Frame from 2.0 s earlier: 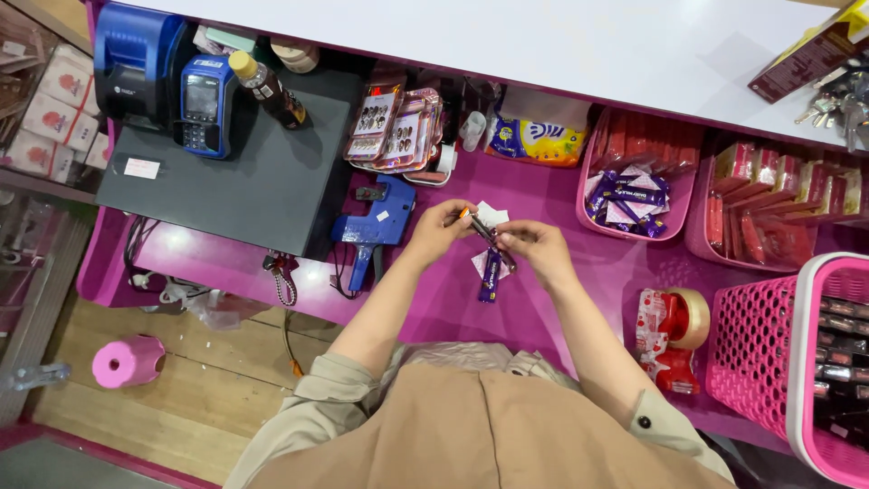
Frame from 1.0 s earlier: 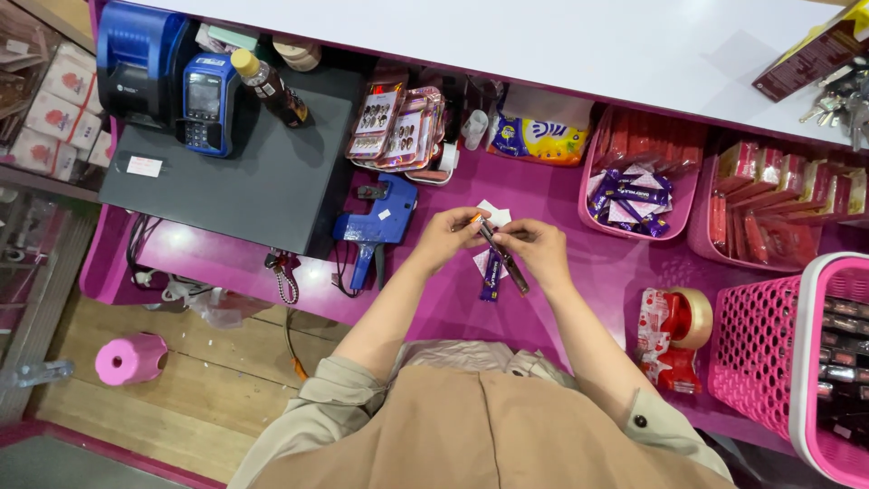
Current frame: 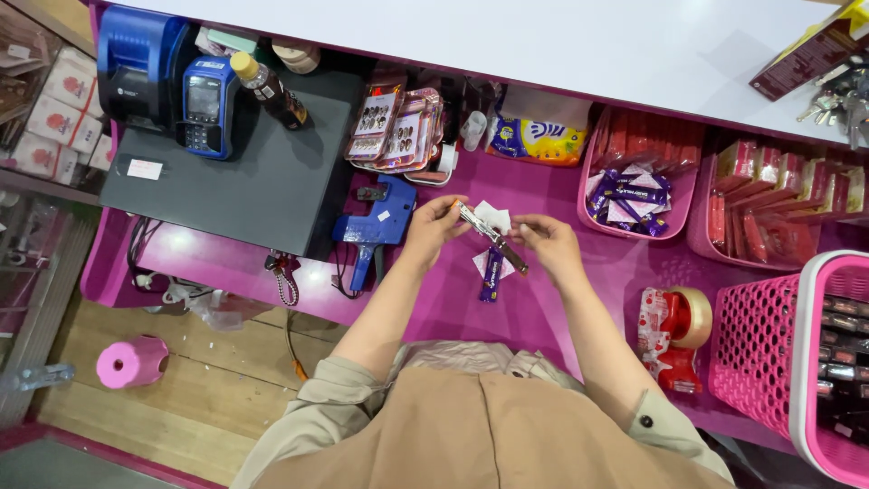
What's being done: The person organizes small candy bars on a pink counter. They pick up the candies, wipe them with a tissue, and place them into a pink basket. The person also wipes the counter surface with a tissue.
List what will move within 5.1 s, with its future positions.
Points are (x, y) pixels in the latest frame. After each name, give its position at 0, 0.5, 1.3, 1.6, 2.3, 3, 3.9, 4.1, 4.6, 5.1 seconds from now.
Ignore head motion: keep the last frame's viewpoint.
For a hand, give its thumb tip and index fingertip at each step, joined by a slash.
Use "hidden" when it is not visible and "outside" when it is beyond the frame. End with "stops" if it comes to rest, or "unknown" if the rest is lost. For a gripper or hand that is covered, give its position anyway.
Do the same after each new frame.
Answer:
small metal stapler with orange tips: (494, 238) (470, 242) (436, 223) (453, 221) (479, 240) (530, 231) (539, 247) (521, 246) (557, 202) (554, 209)
purple candy bar with paper tag: (490, 274) (490, 274) (490, 274) (490, 274) (490, 274) (490, 274) (487, 269) (481, 273) (490, 242) (510, 247)
left hand: (460, 207)/(466, 197) (438, 207)/(442, 201) (397, 209)/(402, 203) (410, 205)/(414, 196) (470, 217)/(472, 220) (526, 258)/(522, 232) (495, 281)/(474, 242) (487, 282)/(468, 245) (495, 233)/(494, 215) (511, 231)/(516, 223)
right hand: (519, 229)/(513, 218) (517, 224)/(517, 220) (458, 233)/(456, 219) (476, 238)/(477, 209) (477, 259)/(480, 237) (508, 246)/(521, 225) (544, 229)/(536, 231) (524, 235)/(518, 237) (562, 178)/(559, 179) (569, 174)/(567, 181)

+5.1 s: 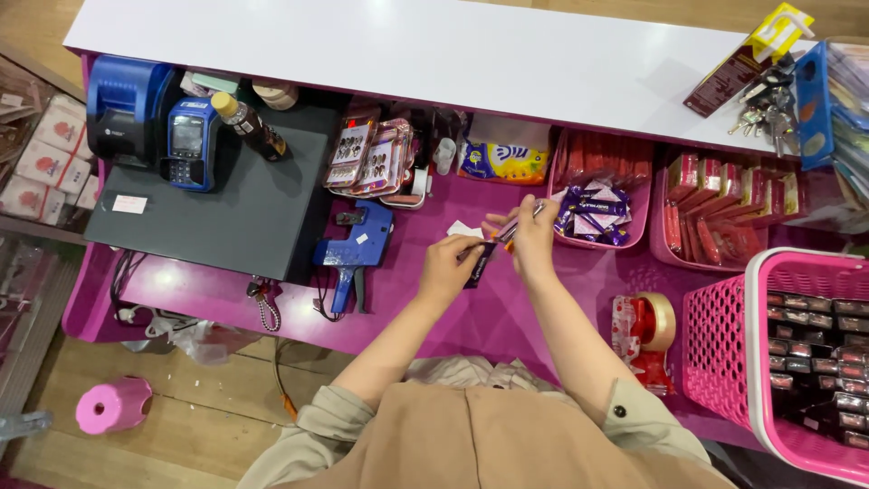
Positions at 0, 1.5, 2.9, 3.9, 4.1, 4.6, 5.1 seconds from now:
small metal stapler with orange tips: (519, 225) (536, 223) (501, 268) hidden hidden (599, 231) (540, 232)
purple candy bar with paper tag: (479, 262) (490, 254) (439, 284) stops
purple candy bar with paper tag: hidden hidden hidden (587, 212) (589, 211) (530, 232) (506, 242)
left hand: (480, 247)/(485, 240) (488, 244)/(488, 240) (438, 272)/(433, 262) (574, 228)/(578, 219) (570, 219)/(574, 200) (545, 225)/(536, 219) (516, 254)/(501, 252)
right hand: (529, 192)/(528, 198) (576, 191)/(551, 204) (485, 256)/(493, 245) (602, 226)/(612, 197) (608, 220)/(613, 198) (609, 201)/(602, 207) (582, 195)/(571, 199)

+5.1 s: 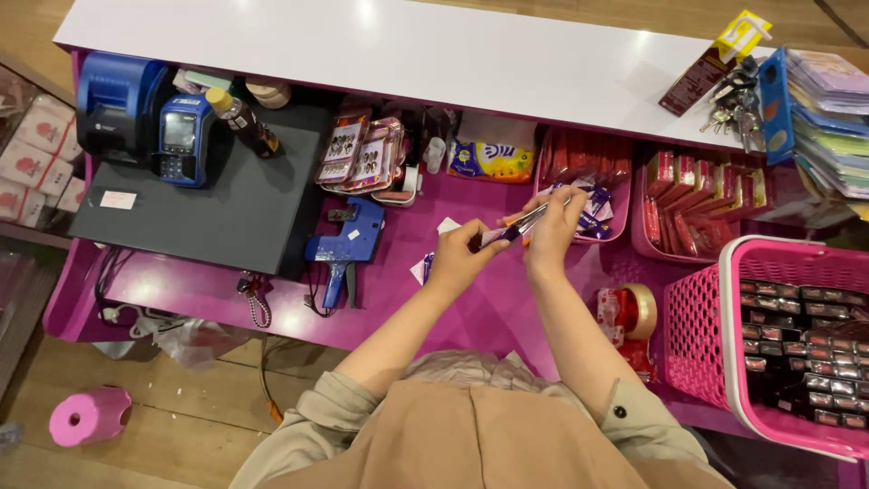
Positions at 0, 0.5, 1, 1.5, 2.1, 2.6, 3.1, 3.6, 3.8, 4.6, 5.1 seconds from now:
small metal stapler with orange tips: (527, 221) (510, 231) (462, 259) (489, 250) (653, 213) (638, 225) (612, 228) (566, 213) (546, 212) (498, 219) (496, 218)
purple candy bar with paper tag: (494, 236) (485, 249) (433, 265) (429, 269) (424, 274) stops
purple candy bar with paper tag: hidden hidden hidden hidden hidden (579, 191) (544, 214) (493, 247) (488, 256) (453, 256) (430, 261)
left hand: (504, 244)/(490, 242) (498, 259)/(483, 254) (440, 260)/(426, 254) (453, 254)/(442, 241) (578, 224)/(586, 209) (601, 208)/(601, 212) (560, 224)/(541, 206) (497, 248)/(487, 247) (492, 258)/(480, 255) (457, 261)/(445, 258) (432, 264)/(420, 259)
right hand: (566, 184)/(556, 189) (555, 190)/(536, 195) (447, 259)/(452, 248) (485, 252)/(487, 238) (641, 211)/(650, 197) (628, 222)/(634, 208) (625, 208)/(616, 210) (581, 188)/(580, 193) (554, 194)/(565, 181) (508, 203)/(512, 192) (484, 211)/(496, 196)

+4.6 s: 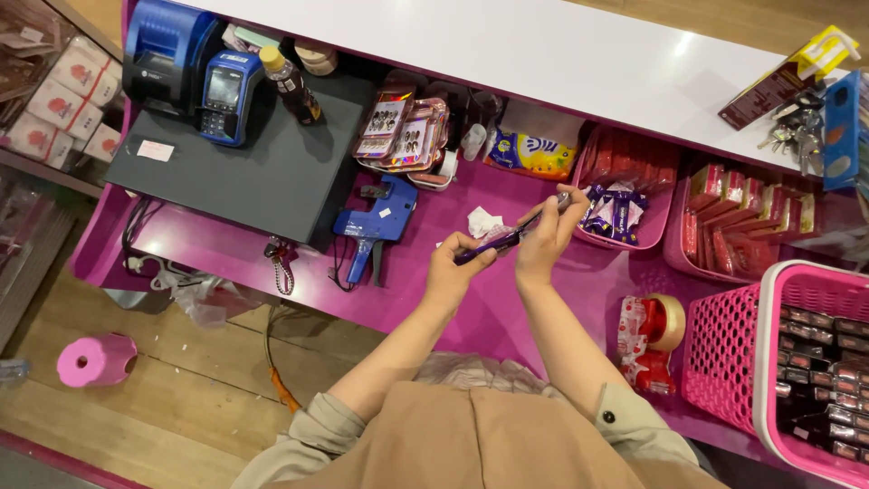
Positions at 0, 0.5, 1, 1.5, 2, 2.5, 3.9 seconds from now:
small metal stapler with orange tips: (543, 215) (537, 213) (551, 241) (679, 255) (684, 251) (681, 242) (546, 234)
purple candy bar with paper tag: (487, 246) (460, 249) (448, 257) (437, 264) stops
purple candy bar with paper tag: hidden hidden hidden hidden hidden (594, 212) (517, 243)
left hand: (493, 252)/(481, 247) (463, 252)/(451, 245) (500, 250)/(488, 236) (613, 221)/(610, 209) (632, 219)/(624, 192) (624, 218)/(622, 197) (509, 251)/(512, 248)
right hand: (556, 199)/(562, 189) (525, 205)/(540, 191) (536, 248)/(537, 231) (668, 249)/(676, 240) (674, 246)/(680, 236) (659, 230)/(666, 225) (586, 222)/(551, 218)

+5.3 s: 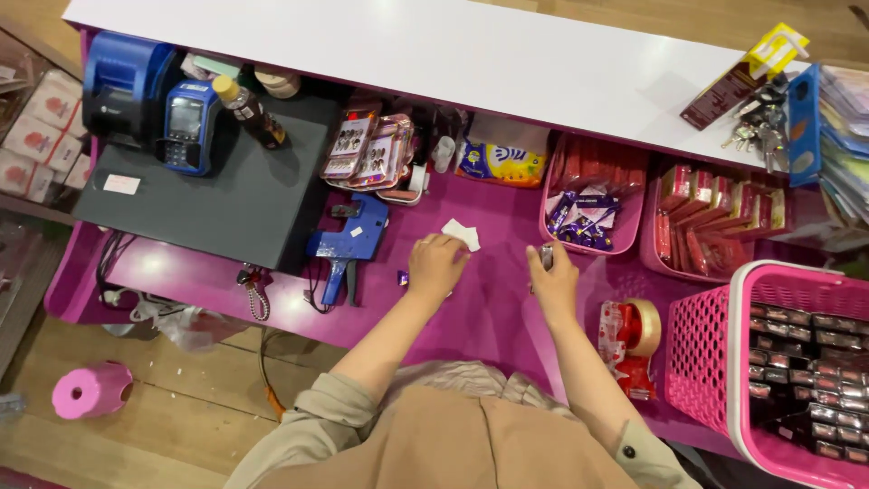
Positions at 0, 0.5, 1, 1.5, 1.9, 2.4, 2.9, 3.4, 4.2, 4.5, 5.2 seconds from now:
small metal stapler with orange tips: (546, 258) (643, 252) (634, 253) (610, 237) (540, 221) (449, 237) (448, 248) (499, 251) (545, 282) (554, 297) (554, 297)
purple candy bar with paper tag: hidden hidden hidden (541, 218) (477, 250) (426, 272) (425, 281) (451, 290) (476, 274) (472, 275) (439, 280)
left hand: (465, 257)/(464, 251) (565, 207)/(560, 203) (566, 216)/(564, 205) (544, 230)/(539, 206) (483, 255)/(481, 242) (437, 276)/(433, 260) (439, 285)/(436, 270) (453, 297)/(452, 282) (470, 273)/(468, 259) (470, 276)/(466, 261) (432, 285)/(416, 265)
right hand: (528, 252)/(534, 259) (635, 239)/(638, 246) (629, 238)/(629, 246) (647, 202)/(624, 217) (586, 189)/(552, 199) (472, 210)/(449, 220) (473, 223)/(445, 235) (486, 245)/(500, 253) (533, 295)/(555, 275) (475, 276)/(492, 243) (437, 289)/(456, 269)

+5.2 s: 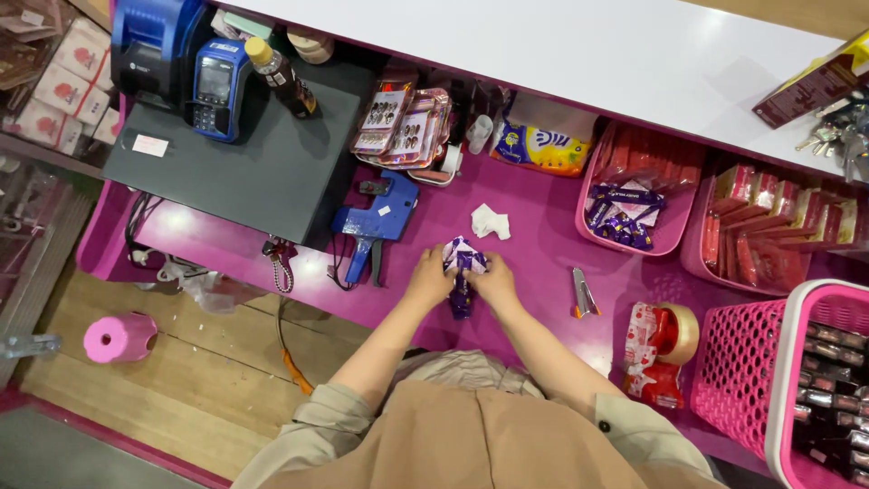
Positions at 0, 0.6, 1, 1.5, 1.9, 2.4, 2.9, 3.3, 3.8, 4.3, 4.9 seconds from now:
small metal stapler with orange tips: (582, 292) (582, 292) (582, 292) (582, 292) (582, 292) (582, 292) (582, 292) (539, 270) (486, 245) (459, 143) hidden
purple candy bar with paper tag: (464, 265) (467, 270) (478, 266) (489, 260) (624, 212) hidden hidden hidden hidden hidden hidden
crumpled white tissue: (490, 221) (490, 221) (490, 221) (490, 221) (490, 221) (490, 221) (489, 251) (529, 265) (467, 230) (440, 196) (461, 247)
left hand: (457, 270)/(442, 248) (459, 276)/(449, 257) (470, 268)/(460, 249) (480, 261)/(471, 238) (607, 216)/(600, 187) (565, 206)/(566, 193) (482, 257)/(485, 251) (521, 271)/(519, 265) (462, 239)/(456, 229) (433, 203)/(428, 198) (452, 239)/(454, 234)
right hand: (462, 274)/(482, 255) (463, 280)/(477, 253) (475, 273)/(489, 249) (487, 267)/(503, 241) (624, 216)/(654, 204) (618, 218)/(668, 190) (503, 264)/(493, 247) (575, 299)/(580, 272) (487, 234)/(493, 223) (458, 144)/(463, 139) (467, 251)/(459, 239)

